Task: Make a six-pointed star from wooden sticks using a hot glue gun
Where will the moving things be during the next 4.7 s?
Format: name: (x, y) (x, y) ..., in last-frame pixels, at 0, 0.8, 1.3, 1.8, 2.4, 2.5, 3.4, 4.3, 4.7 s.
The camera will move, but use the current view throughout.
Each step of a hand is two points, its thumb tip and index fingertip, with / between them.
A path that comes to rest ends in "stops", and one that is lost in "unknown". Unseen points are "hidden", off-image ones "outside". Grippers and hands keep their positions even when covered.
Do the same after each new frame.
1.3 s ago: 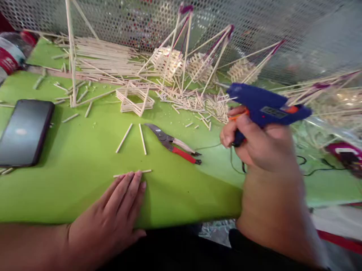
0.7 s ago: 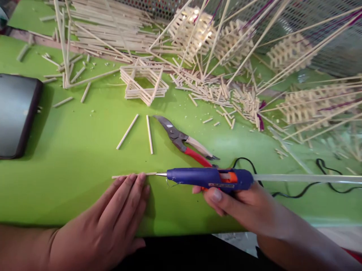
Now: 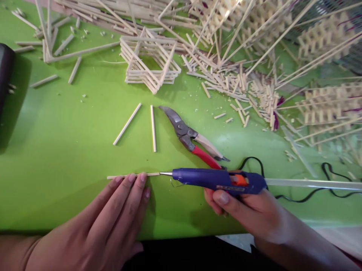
blue hot glue gun: (221, 181) (218, 182) (218, 182) (218, 183) (219, 185) (219, 186) (221, 191) (247, 175) (163, 152)
left hand: (141, 245)/(149, 196) (141, 246)/(148, 198) (142, 245)/(149, 196) (141, 244)/(148, 196) (140, 246)/(147, 197) (141, 245)/(147, 197) (142, 242)/(148, 194) (142, 240)/(148, 194) (142, 237)/(147, 192)
right hand: (211, 193)/(210, 205) (205, 193)/(212, 206) (205, 194)/(211, 206) (205, 194)/(213, 207) (204, 198)/(213, 207) (205, 199)/(213, 205) (205, 198)/(198, 190) (217, 193)/(200, 180) (144, 178)/(142, 160)

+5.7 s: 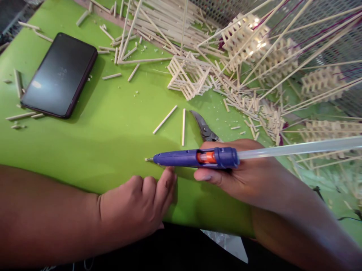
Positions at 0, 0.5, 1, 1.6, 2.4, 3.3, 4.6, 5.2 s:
right hand: (185, 171)/(194, 173) (183, 168)/(201, 173) (183, 170)/(195, 171) (182, 172)/(199, 171) (186, 173)/(194, 170) (189, 167)/(196, 173) (184, 166)/(191, 174) (184, 167)/(203, 178)

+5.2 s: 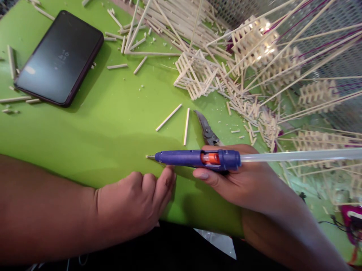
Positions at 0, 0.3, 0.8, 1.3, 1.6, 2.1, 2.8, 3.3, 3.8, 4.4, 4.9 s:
blue hot glue gun: (199, 158) (199, 158) (200, 158) (200, 158) (199, 160) (201, 159) (202, 159) (203, 160) (198, 159) (188, 155) (189, 154)
left hand: (163, 213)/(172, 179) (164, 212)/(172, 180) (162, 214)/(170, 180) (162, 215)/(172, 180) (159, 213)/(172, 181) (161, 213)/(171, 181) (162, 215)/(170, 180) (161, 214)/(171, 181) (161, 214)/(169, 181) (197, 241)/(194, 237) (222, 87)/(223, 94)
right hand: (187, 166)/(204, 178) (187, 167)/(198, 177) (189, 166)/(194, 172) (189, 167)/(193, 171) (186, 169)/(200, 176) (188, 170)/(199, 175) (189, 168)/(205, 174) (188, 168)/(203, 175) (187, 168)/(202, 176) (180, 167)/(181, 163) (182, 166)/(196, 170)

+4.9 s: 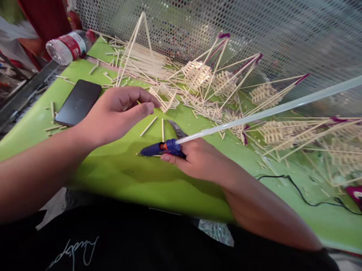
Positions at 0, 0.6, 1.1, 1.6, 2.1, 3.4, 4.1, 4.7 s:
blue hot glue gun: (164, 148) (165, 150) (168, 150) (167, 151) (167, 151) (165, 146) (166, 146) (169, 143)
left hand: (154, 108)/(160, 110) (167, 117)/(171, 115) (208, 143)/(208, 147) (197, 137)/(197, 143) (195, 140)/(194, 146) (165, 200)/(167, 170) (167, 199)/(164, 168) (171, 198)/(163, 175)
right hand: (159, 155)/(173, 160) (160, 157)/(170, 158) (161, 157)/(163, 151) (161, 158)/(166, 157) (161, 158)/(166, 155) (162, 154)/(168, 154) (161, 153)/(166, 152) (163, 151)/(161, 144)

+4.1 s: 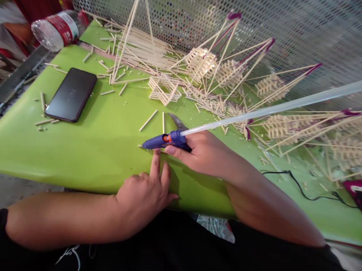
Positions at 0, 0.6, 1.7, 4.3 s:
blue hot glue gun: (166, 141) (169, 138) (169, 139) (237, 128)
left hand: (167, 195)/(164, 164) (170, 194)/(162, 171) (170, 194)/(163, 171) (159, 191)/(155, 165)
right hand: (161, 148)/(166, 147) (163, 146)/(160, 139) (166, 148)/(167, 148) (226, 134)/(223, 137)

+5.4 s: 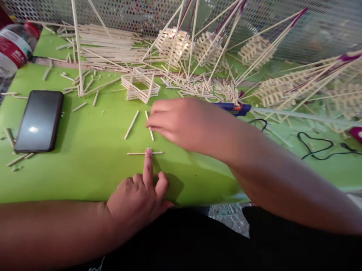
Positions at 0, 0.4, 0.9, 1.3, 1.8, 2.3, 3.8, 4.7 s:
short wooden stick: (132, 124) (132, 131) (134, 140) (134, 140) (133, 141) (134, 142) (134, 136) (134, 136)
left hand: (164, 200)/(156, 176) (165, 202)/(159, 179) (168, 202)/(161, 180) (169, 201)/(161, 180) (168, 201)/(161, 180) (168, 202)/(160, 180) (161, 196)/(155, 176) (162, 193)/(157, 177)

